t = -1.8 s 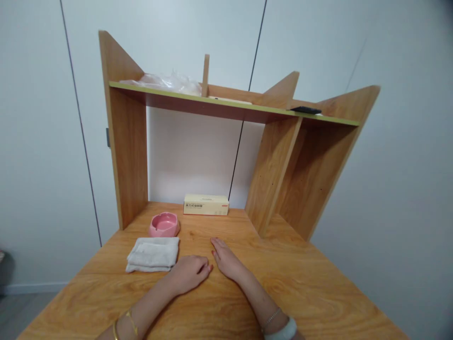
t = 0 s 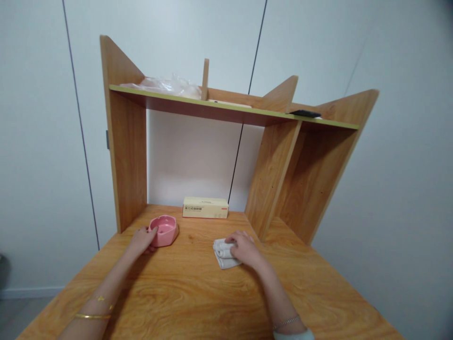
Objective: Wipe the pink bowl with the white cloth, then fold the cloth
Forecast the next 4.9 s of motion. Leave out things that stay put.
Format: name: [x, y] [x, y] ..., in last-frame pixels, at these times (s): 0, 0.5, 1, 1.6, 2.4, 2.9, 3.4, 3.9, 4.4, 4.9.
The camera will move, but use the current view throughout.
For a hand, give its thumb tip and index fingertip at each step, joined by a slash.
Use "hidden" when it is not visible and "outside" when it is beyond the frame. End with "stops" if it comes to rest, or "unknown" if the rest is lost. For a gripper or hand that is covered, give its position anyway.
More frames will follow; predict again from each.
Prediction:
pink bowl: [163, 230] [169, 231] [191, 237] [192, 242] [203, 245] [204, 246] [202, 237] [200, 239] [202, 244] [203, 247]
white cloth: [226, 253] [227, 254] [242, 239] [227, 237] [239, 248] [239, 245] [234, 251] [236, 250] [238, 248] [240, 245]
left hand: [157, 227]/[154, 232] [163, 228]/[159, 227] [188, 240]/[182, 231] [197, 247]/[192, 237] [205, 259]/[199, 235] [205, 260]/[201, 237] [206, 254]/[197, 230] [202, 251]/[195, 241] [203, 254]/[197, 238] [197, 255]/[198, 236]
right hand: [235, 251]/[227, 245] [230, 253]/[229, 251] [260, 220]/[260, 217] [206, 236]/[204, 232] [216, 239]/[223, 219] [217, 240]/[221, 219] [218, 240]/[222, 224] [216, 239]/[227, 221] [216, 240]/[224, 220] [215, 241]/[221, 217]

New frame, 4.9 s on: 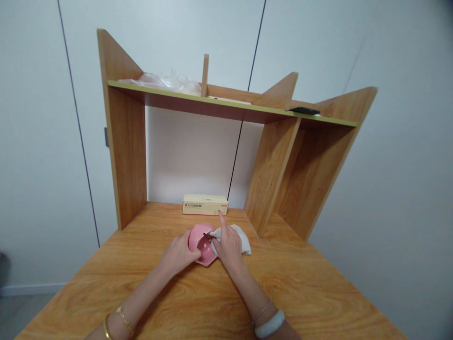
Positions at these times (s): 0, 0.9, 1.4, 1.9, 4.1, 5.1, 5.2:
left hand: [197, 250]/[198, 232] [200, 247]/[196, 231] [199, 249]/[196, 230] [203, 247]/[192, 224] [201, 249]/[198, 232] stops

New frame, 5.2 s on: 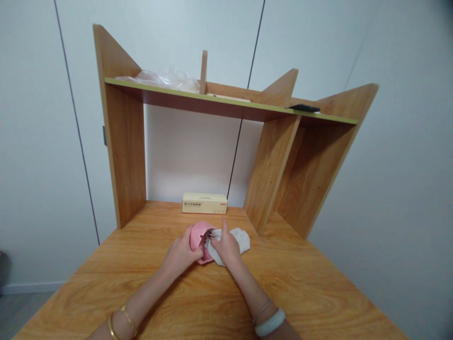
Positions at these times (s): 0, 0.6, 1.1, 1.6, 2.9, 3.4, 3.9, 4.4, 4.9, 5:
left hand: [201, 246]/[196, 228] [204, 246]/[193, 223] [198, 249]/[196, 228] [199, 249]/[197, 227] [200, 250]/[199, 226] [204, 246]/[195, 226] [208, 253]/[196, 228] [200, 245]/[196, 227] [204, 246]/[195, 230] [203, 247]/[196, 232]

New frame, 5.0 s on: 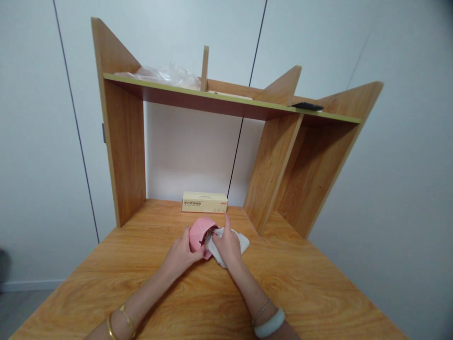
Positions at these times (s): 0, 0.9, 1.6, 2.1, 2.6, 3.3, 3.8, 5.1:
left hand: [204, 247]/[196, 231] [203, 243]/[192, 222] [199, 247]/[197, 226] [204, 243]/[190, 219] [202, 249]/[197, 227] [201, 241]/[193, 221] [201, 246]/[196, 226] [198, 246]/[196, 232]

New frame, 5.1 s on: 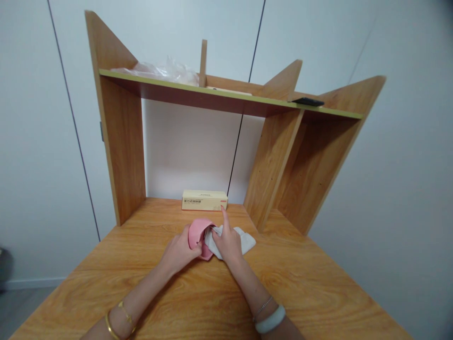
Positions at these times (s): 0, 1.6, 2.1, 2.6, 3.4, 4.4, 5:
pink bowl: [200, 237] [193, 235] [189, 228] [228, 227] [237, 228] stops
white cloth: [239, 241] [226, 248] [201, 283] [201, 283] [204, 283] [226, 290] [220, 286]
left hand: [197, 244]/[195, 230] [187, 230]/[189, 231] [183, 225]/[183, 227] [193, 228]/[197, 238] [176, 280]/[194, 258] [193, 287]/[196, 274] [187, 279]/[186, 275]
right hand: [215, 231]/[224, 212] [225, 237]/[227, 238] [200, 226]/[206, 220] [237, 223]/[235, 225] [233, 266]/[236, 265] [270, 288]/[271, 287] [263, 275]/[265, 274]

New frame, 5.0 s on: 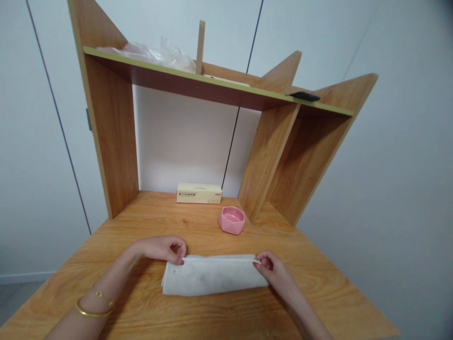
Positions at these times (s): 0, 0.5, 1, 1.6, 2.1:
white cloth: [214, 274] [217, 275] [190, 271] [184, 273] [193, 274]
left hand: [183, 269]/[182, 265] [207, 274]/[219, 274] [189, 232]/[192, 234] [181, 246]/[185, 252] unknown
right hand: [255, 263]/[257, 262] [253, 261]/[258, 265] [197, 247]/[196, 234] [204, 269]/[199, 265] [216, 269]/[217, 256]

